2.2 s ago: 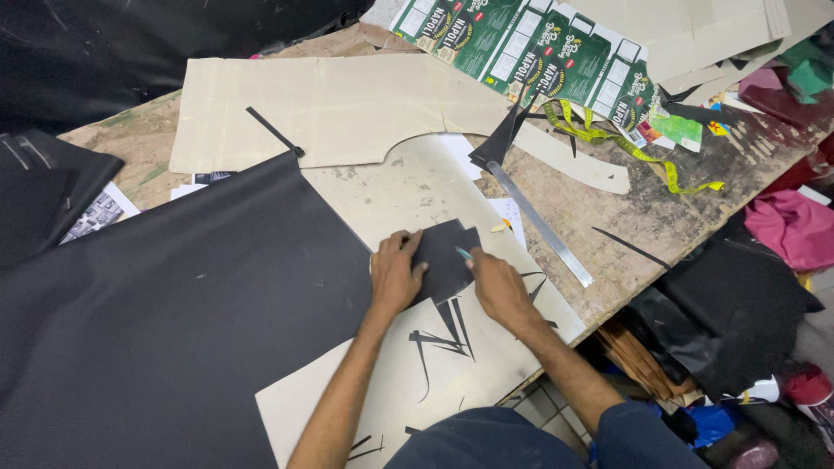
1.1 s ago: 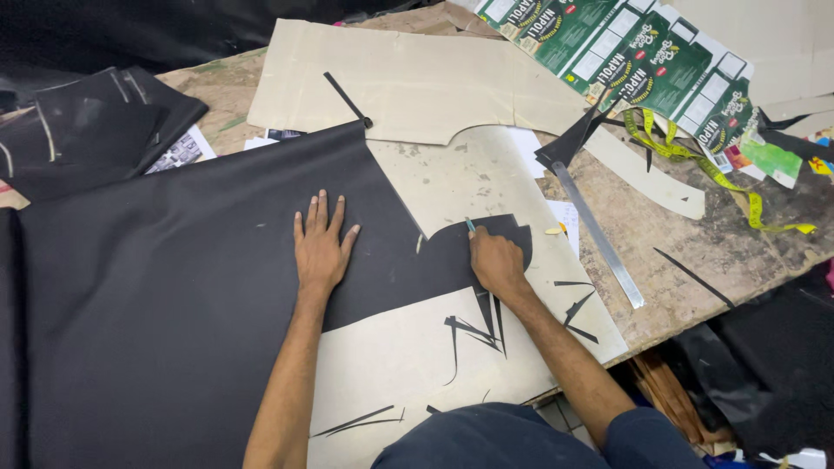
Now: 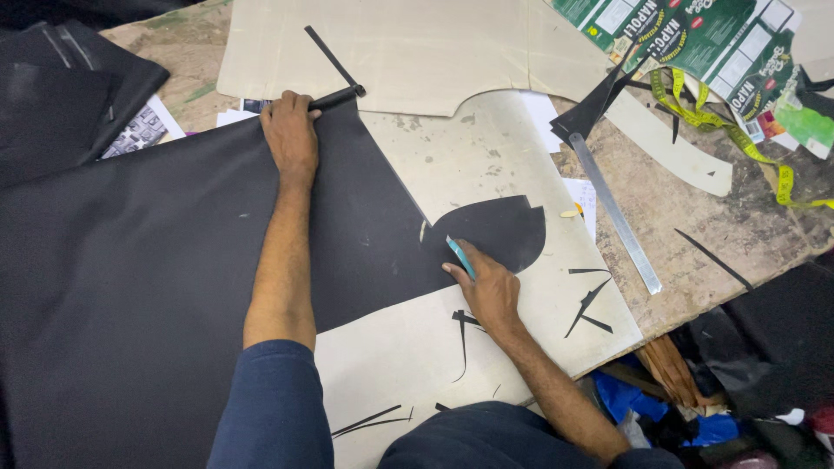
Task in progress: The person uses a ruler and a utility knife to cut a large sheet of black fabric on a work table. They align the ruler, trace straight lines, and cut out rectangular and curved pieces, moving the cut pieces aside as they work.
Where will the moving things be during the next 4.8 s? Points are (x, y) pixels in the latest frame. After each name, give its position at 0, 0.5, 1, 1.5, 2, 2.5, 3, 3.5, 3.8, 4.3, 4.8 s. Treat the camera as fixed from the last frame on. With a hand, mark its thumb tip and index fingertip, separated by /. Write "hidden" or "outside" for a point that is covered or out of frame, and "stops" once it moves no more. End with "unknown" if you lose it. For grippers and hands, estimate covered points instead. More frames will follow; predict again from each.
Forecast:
teal utility knife: (460, 254) (456, 249) (414, 273) (444, 255) (433, 231) (436, 229) (447, 246) (519, 226) (502, 203) (600, 167) (668, 218)
steel ruler: (615, 212) (615, 212) (615, 212) (615, 212) (615, 212) (615, 212) (615, 212) (615, 212) (615, 212) (615, 212) (635, 208)
curved black fabric piece: (490, 236) (490, 236) (490, 236) (490, 236) (490, 236) (490, 236) (499, 238) (486, 236) (487, 229) (507, 134) (507, 134)
large black fabric sheet: (182, 287) (182, 283) (183, 275) (180, 320) stops
left hand: (316, 110)/(307, 100) (296, 94)/(302, 94) (298, 86)/(301, 58) (374, 263)/(365, 222) (434, 255)/(416, 192) (420, 232)/(433, 194) (423, 234)/(456, 220) (418, 228)/(449, 188) (390, 271)/(370, 247) (512, 316)/(470, 263) (479, 357)/(491, 337)
right hand: (445, 269)/(461, 242) (443, 260)/(458, 233) (408, 288)/(408, 257) (439, 262)/(442, 253) (438, 243)/(448, 244) (444, 240)/(448, 239) (456, 267)/(458, 268) (519, 244)/(519, 232) (499, 225)/(501, 200) (594, 191)/(609, 178) (650, 230)/(667, 224)

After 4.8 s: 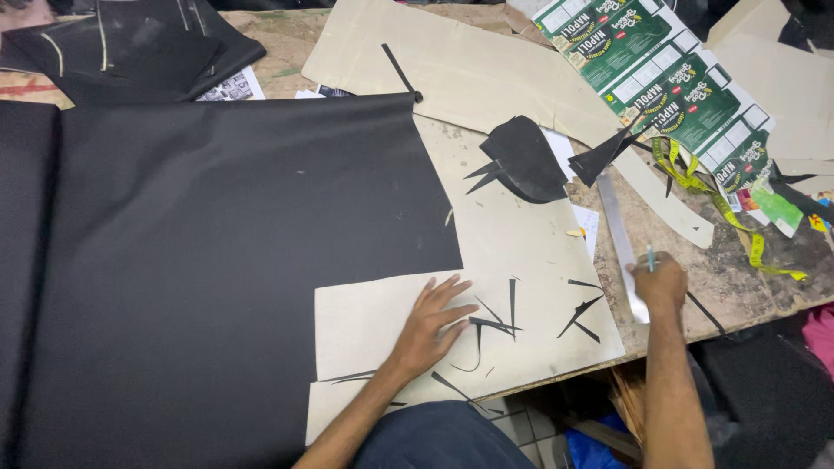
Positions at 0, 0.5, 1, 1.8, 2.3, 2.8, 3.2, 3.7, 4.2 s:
teal utility knife: (650, 259) (463, 252) (495, 256) (494, 259) (501, 262) (509, 266) (515, 268) (501, 258) (506, 204)
steel ruler: (623, 248) (409, 265) (421, 262) (428, 266) (431, 272) (426, 273) (422, 275) (427, 262) (427, 218)
left hand: (459, 325)/(472, 307) (360, 289)/(361, 267) (354, 283)/(360, 275) (353, 282)/(356, 282) (409, 276)/(408, 273) (410, 280)/(406, 276) (389, 280)/(419, 275) (357, 278)/(363, 259) (356, 229)/(356, 224)
right hand: (633, 267)/(649, 265) (476, 257)/(457, 248) (490, 262)/(485, 245) (487, 267)/(489, 248) (408, 295)/(394, 286) (375, 295)/(366, 289) (467, 281)/(452, 273) (503, 261)/(498, 243) (498, 211)/(498, 204)

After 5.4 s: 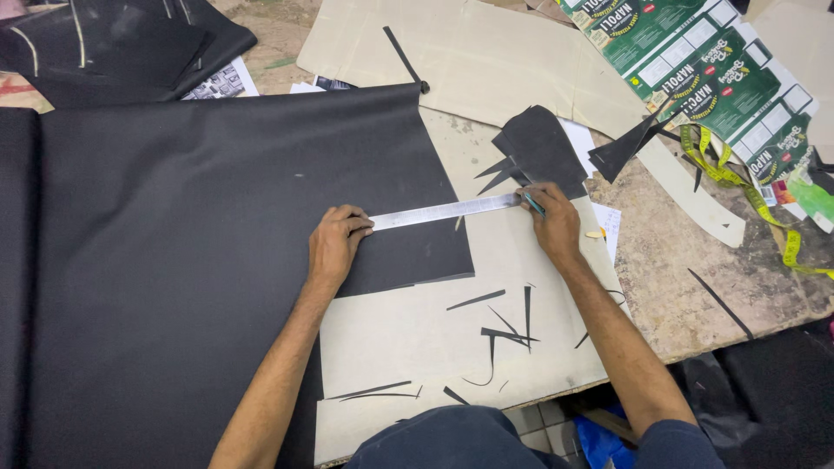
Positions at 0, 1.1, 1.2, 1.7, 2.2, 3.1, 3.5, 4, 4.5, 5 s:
teal utility knife: (533, 203) (438, 231) (438, 230) (451, 257) (466, 287) (373, 284) (370, 286) (379, 316) (382, 296) (427, 286)
left hand: (369, 229)/(371, 223) (413, 221)/(424, 217) (416, 222)/(423, 218) (405, 223)/(422, 220) (387, 209)/(391, 203) (381, 251)/(399, 223) (381, 249)/(397, 222) (381, 248)/(395, 222) (379, 246)/(392, 220) (371, 239)/(381, 214)
right hand: (523, 204)/(520, 191) (382, 242)/(373, 236) (382, 243)/(373, 237) (446, 236)/(432, 228) (470, 292)/(468, 276) (361, 256)/(366, 251) (358, 258)/(363, 251) (362, 288)/(367, 277) (381, 302)/(380, 291) (439, 285)/(439, 273)

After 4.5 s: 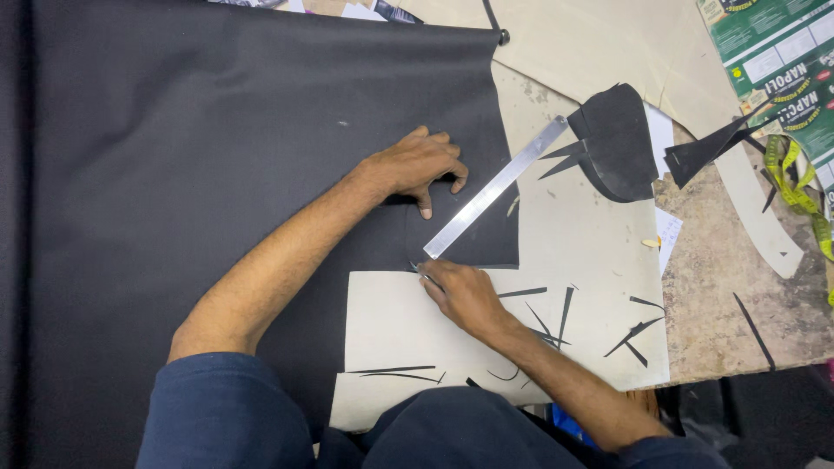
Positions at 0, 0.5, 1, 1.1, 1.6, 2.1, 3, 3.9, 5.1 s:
teal utility knife: (424, 275) (475, 276) (513, 244) (520, 255) (595, 290) (621, 297) (589, 231) (593, 308) (736, 275)
steel ruler: (495, 188) (495, 188) (495, 188) (495, 188) (495, 188) (518, 190) (509, 209) (509, 209) (564, 249)
rectangular black fabric piece: hidden (464, 251) (461, 250) (469, 262) (534, 275) (561, 285) (561, 297) (566, 292) (681, 265)
left hand: (431, 219)/(450, 193) (425, 211)/(442, 186) (420, 190)/(427, 163) (419, 189)/(425, 163) (442, 183)/(444, 154) (507, 241)/(502, 222) (511, 271)/(484, 219) (544, 277)/(540, 256) (564, 305)/(553, 256)
right hand: (422, 282)/(423, 269) (488, 278)/(490, 264) (504, 256)/(519, 248) (516, 265)/(531, 254) (579, 291)/(588, 280) (597, 297)/(602, 291) (539, 261)/(528, 253) (581, 310)/(596, 289) (700, 248)/(696, 235)

